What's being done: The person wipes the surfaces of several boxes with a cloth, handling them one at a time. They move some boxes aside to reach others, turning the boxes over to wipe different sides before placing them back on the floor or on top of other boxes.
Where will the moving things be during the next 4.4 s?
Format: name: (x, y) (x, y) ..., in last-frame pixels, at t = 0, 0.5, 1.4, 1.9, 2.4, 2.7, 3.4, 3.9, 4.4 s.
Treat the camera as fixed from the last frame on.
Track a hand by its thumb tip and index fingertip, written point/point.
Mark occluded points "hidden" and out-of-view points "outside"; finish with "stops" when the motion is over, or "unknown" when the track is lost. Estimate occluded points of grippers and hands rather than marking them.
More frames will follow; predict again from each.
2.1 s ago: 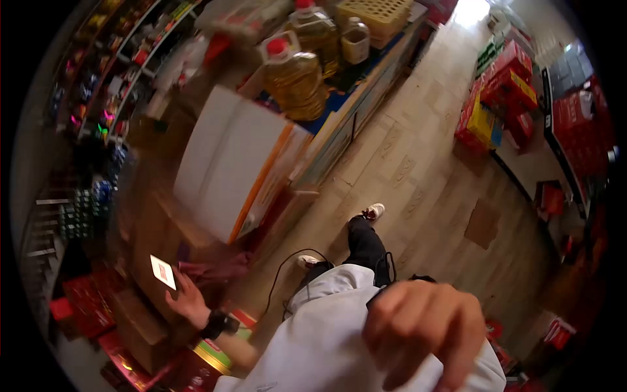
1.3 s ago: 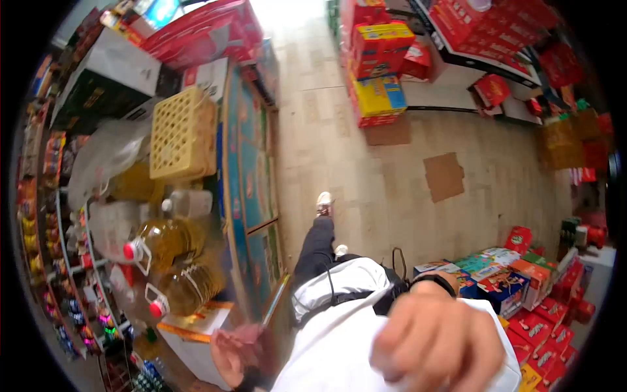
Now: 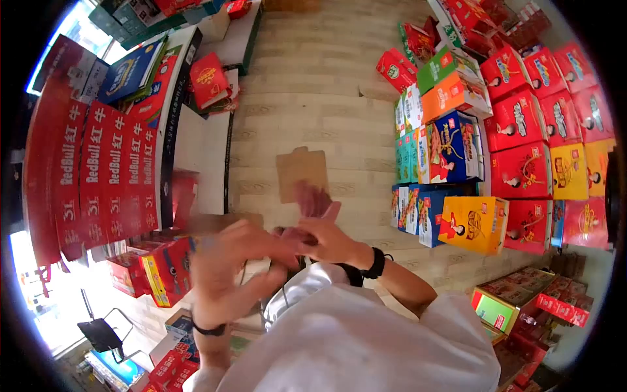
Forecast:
maroon cloth: (308, 218) (302, 149) (345, 29) (331, 3) outside outside outside outside outside
left hand: (275, 262)/(284, 243) outside outside outside unknown
right hand: (294, 249)/(296, 237) (278, 119)/(281, 114) outside outside outside outside outside outside outside

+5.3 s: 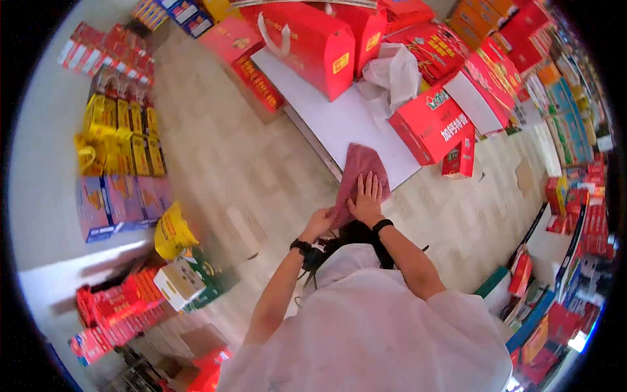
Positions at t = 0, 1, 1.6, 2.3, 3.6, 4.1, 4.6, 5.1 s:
maroon cloth: (361, 176) (303, 109) (272, 79) (300, 109) (262, 72) (292, 99) (301, 113) (260, 79)
left hand: (336, 211)/(335, 211) (277, 128)/(280, 130) (244, 79)/(246, 82) (283, 118)/(285, 119) (225, 67)/(228, 69) (281, 88)/(283, 85) (271, 117)/(276, 115) (228, 70)/(232, 72)
right hand: (349, 197)/(362, 171) (299, 123)/(317, 101) (266, 80)/(291, 76) (298, 124)/(313, 112) (248, 67)/(266, 62) (282, 106)/(300, 103) (309, 124)/(325, 125) (259, 82)/(272, 83)

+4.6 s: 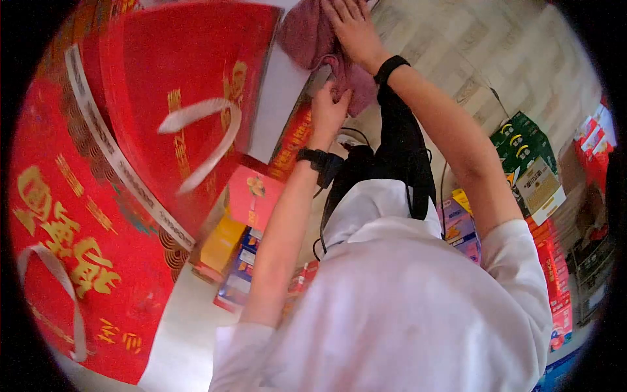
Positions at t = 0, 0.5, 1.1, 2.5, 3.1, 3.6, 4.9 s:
maroon cloth: (321, 44) (292, 134) (280, 206) (224, 273) (249, 216) (252, 213) (250, 237)
left hand: (348, 87)/(340, 83) (297, 188)/(296, 180) (261, 219)/(260, 211) (223, 290)/(216, 292) (256, 216)/(247, 220) (256, 215)/(246, 219) (259, 252)/(259, 249)
right hand: (334, 25)/(324, 1) (297, 134)/(290, 114) (292, 202)/(288, 181) (241, 255)/(238, 251) (265, 213)/(253, 205) (263, 202)/(244, 197) (272, 231)/(261, 228)

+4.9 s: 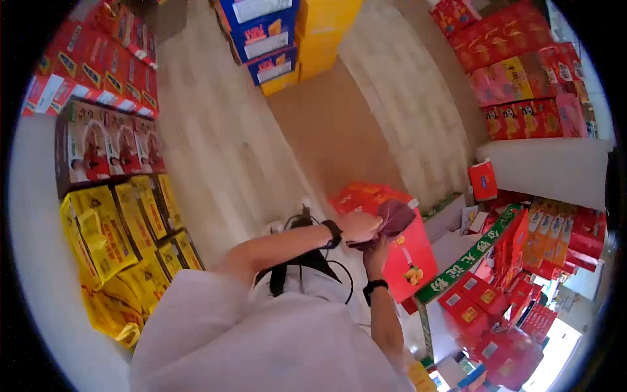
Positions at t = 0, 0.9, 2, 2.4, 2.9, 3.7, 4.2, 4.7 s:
maroon cloth: (390, 220) (218, 193) outside outside outside outside outside outside
left hand: (373, 228)/(373, 224) (195, 183)/(186, 185) outside outside outside outside outside outside
right hand: (368, 241)/(380, 230) (257, 190)/(256, 182) outside unknown

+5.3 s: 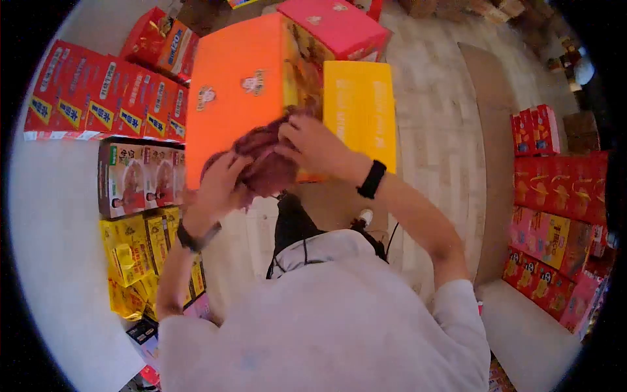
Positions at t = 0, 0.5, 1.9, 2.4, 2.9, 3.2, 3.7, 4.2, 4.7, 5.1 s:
maroon cloth: (263, 159) (359, 179) (357, 62) (343, 147) (346, 161) (349, 144) (355, 60) (351, 78) (337, 156) (346, 122)
left hand: (241, 180)/(250, 160) (341, 183)/(339, 168) (355, 74)/(354, 57) (349, 164)/(341, 146) (349, 177)/(341, 160) (354, 159)/(345, 142) (356, 69)/(350, 55) (350, 94)/(351, 78) (342, 173)/(339, 157) (347, 134)/(347, 120)
right hand: (280, 150)/(285, 137) (374, 180)/(376, 174) (377, 66)/(376, 59) (367, 152)/(366, 140) (367, 173)/(366, 160) (370, 154)/(367, 143) (369, 60)/(370, 54) (370, 81)/(372, 74) (358, 167)/(360, 159) (367, 138)/(367, 129)

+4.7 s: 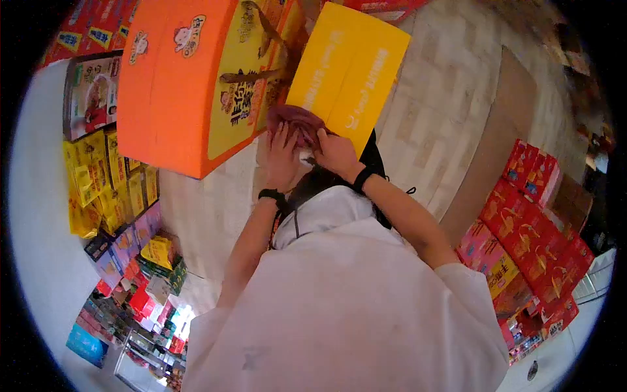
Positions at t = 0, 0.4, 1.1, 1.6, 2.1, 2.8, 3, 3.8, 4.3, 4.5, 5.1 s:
maroon cloth: (296, 123) (323, 85) (356, 27) (345, 51) (322, 138) (340, 71) (358, 36) (319, 123) (315, 126) (333, 93) (325, 33)
left hand: (295, 145)/(298, 126) (318, 101)/(324, 84) (355, 42)/(359, 25) (343, 70)/(348, 53) (323, 161)/(324, 140) (347, 91)/(344, 70) (357, 53)/(356, 34) (318, 149)/(322, 124) (322, 146)/(321, 126) (331, 111)/(331, 94) (321, 62)/(310, 46)
right hand: (317, 143)/(323, 134) (340, 114)/(345, 103) (380, 45)/(387, 39) (374, 73)/(379, 63) (354, 153)/(356, 138) (377, 77)/(380, 69) (388, 43)/(391, 37) (344, 133)/(350, 120) (340, 150)/(341, 137) (355, 116)/(357, 102) (338, 37)/(330, 23)

